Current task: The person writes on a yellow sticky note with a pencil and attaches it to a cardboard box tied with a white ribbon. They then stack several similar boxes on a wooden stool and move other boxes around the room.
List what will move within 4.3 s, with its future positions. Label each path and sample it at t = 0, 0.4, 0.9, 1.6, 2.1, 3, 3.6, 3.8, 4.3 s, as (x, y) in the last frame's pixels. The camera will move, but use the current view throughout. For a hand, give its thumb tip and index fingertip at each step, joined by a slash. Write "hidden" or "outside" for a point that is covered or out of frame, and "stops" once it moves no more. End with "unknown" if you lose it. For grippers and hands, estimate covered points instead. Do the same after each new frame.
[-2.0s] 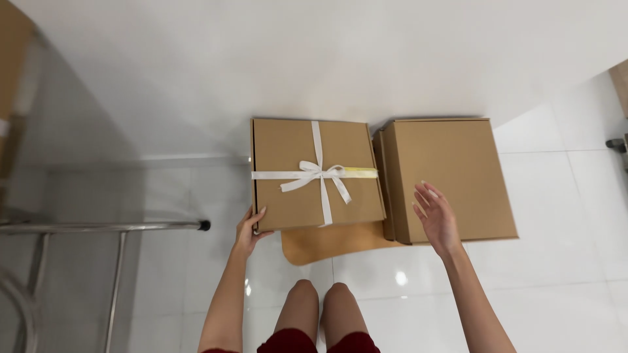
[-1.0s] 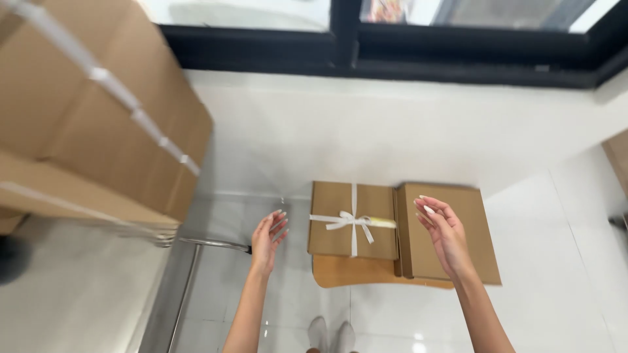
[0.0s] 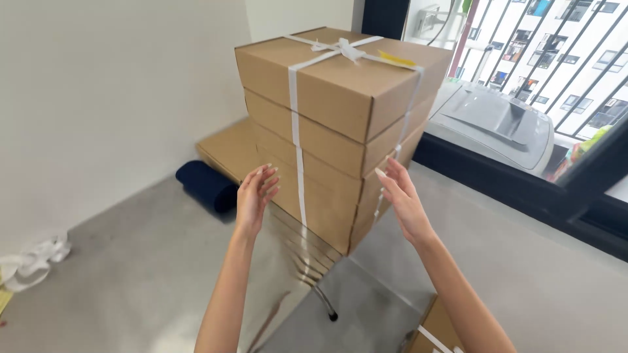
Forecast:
cardboard box with frayed white ribbon bow: (339, 74) (339, 74) (322, 71) (340, 75) (466, 268) outside outside outside outside
left hand: (261, 172)/(268, 167) (239, 87)/(231, 94) (237, 43)/(235, 67) (222, 59)/(228, 77) (353, 250)/(352, 245) (410, 322)/(399, 327) (409, 342)/(402, 341) (417, 338)/(409, 339) (411, 337)/(397, 344)
right hand: (379, 175)/(386, 160) (370, 117)/(392, 111) (353, 85)/(394, 90) (426, 150)/(451, 109) outside outside outside outside outside

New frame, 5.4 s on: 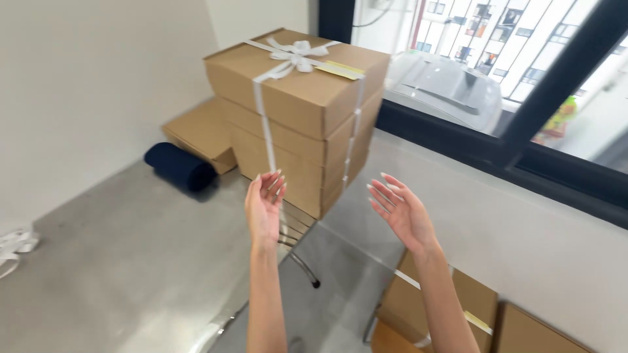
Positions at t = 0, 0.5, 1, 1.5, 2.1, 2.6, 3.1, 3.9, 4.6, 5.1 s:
cardboard box with multi-loop white ribbon bow: (297, 74) (297, 74) (291, 72) (284, 71) (420, 117) (505, 222) (462, 280) (458, 289) (454, 297) (454, 297)
left hand: (259, 177)/(268, 176) (253, 120)/(263, 121) (273, 102)/(278, 116) (226, 81)/(251, 109) (349, 139)/(357, 142) (434, 241)/(433, 251) (420, 286)/(407, 297) (429, 292)/(416, 305) (470, 315)/(473, 323) (409, 257)/(420, 258)
right hand: (392, 190)/(386, 177) (338, 130)/(337, 136) (334, 79)/(340, 117) (346, 107)/(348, 119) (504, 227)/(494, 216) outside/(596, 318) outside outside outside (533, 295)/(519, 282)

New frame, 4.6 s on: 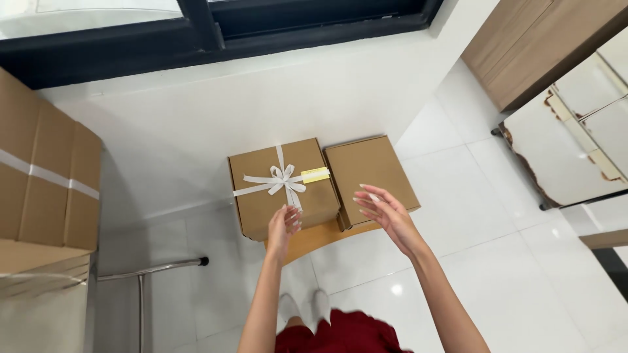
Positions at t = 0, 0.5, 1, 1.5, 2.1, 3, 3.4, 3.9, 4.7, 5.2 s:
ribboned cardboard box with large yellow note: (15, 157) (15, 157) (15, 157) (15, 157) outside (98, 130) (233, 143) (272, 173) (288, 181) (288, 181)
left hand: (285, 206)/(293, 207) (162, 242)/(179, 229) outside outside outside (25, 249)/(61, 249) (207, 220)/(212, 228) (253, 208)/(249, 224) (283, 207)/(282, 218) (151, 240)/(164, 230)
right hand: (373, 199)/(362, 186) (266, 189)/(257, 181) (45, 225)/(40, 225) outside outside (263, 186)/(254, 165) (334, 188)/(328, 166) (373, 166)/(369, 159) (380, 184)/(374, 176) (303, 185)/(295, 178)

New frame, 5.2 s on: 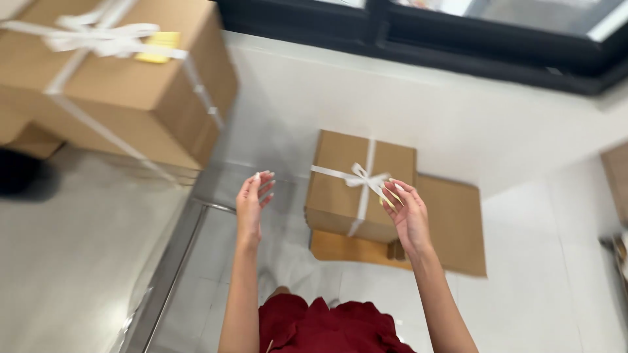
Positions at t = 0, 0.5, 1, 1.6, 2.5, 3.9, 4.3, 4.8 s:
cardboard box with wide long-tailed white bow: (103, 54) (103, 54) (103, 54) (101, 64) (325, 150) (372, 172) stops
left hand: (257, 176)/(267, 173) (109, 156)/(131, 149) (110, 133)/(126, 131) (65, 136)/(103, 139) (281, 203)/(287, 199) (343, 184)/(344, 204) (348, 198)/(351, 209) (309, 199)/(318, 197)
right hand: (399, 191)/(394, 182) (247, 144)/(243, 135) (158, 103)/(189, 113) (178, 104)/(197, 119) (408, 220)/(401, 212) (488, 229)/(469, 224) (465, 224)/(442, 214) (425, 199)/(410, 190)

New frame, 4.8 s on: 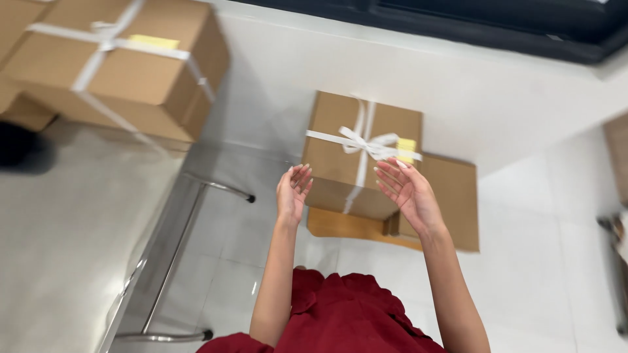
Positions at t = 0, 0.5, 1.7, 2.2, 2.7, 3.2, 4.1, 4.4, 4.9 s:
cardboard box with small white ribbon knot: (108, 54) (108, 54) (108, 54) (105, 53) (131, 73) (274, 104) (373, 124) (372, 129) (366, 133)
left hand: (291, 169)/(300, 168) (163, 175)/(174, 170) (88, 123)/(105, 125) (101, 132)/(116, 132) (48, 112)/(98, 127) (226, 153)/(230, 157) (342, 141)/(335, 153) (343, 147)/(332, 166) (317, 153)/(316, 173)
right hand: (403, 166)/(390, 157) (296, 142)/(286, 137) (164, 98)/(203, 124) (148, 84)/(177, 109) (211, 123)/(219, 126) (363, 171)/(356, 168) (436, 162)/(428, 167) (431, 167)/(424, 174) (416, 187)/(418, 186)

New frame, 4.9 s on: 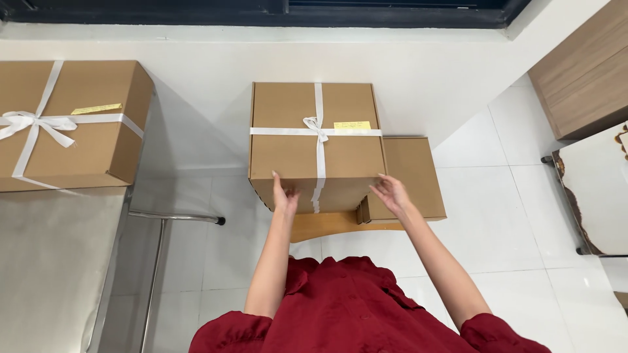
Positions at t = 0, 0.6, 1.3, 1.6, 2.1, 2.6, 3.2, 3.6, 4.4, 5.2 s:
ribboned cardboard box with narrow yellow note: (54, 123) (54, 123) (54, 123) (54, 123) (57, 124) (75, 132) (238, 114) (325, 116) stops
left hand: (271, 165)/(278, 184) (261, 168)/(260, 181) (79, 193)/(89, 190) outside/(14, 218) outside (10, 208)/(64, 214) (186, 167)/(201, 170) (285, 152)/(284, 163) (280, 147)/(278, 172) (274, 155)/(280, 183)
right hand: (379, 175)/(381, 173) (384, 170)/(390, 167) (224, 123)/(220, 119) (117, 147)/(139, 156) (110, 164)/(152, 174) (134, 156)/(174, 156) (323, 164)/(325, 163) (400, 153)/(395, 156) (391, 142)/(389, 148) (334, 170)/(331, 180)

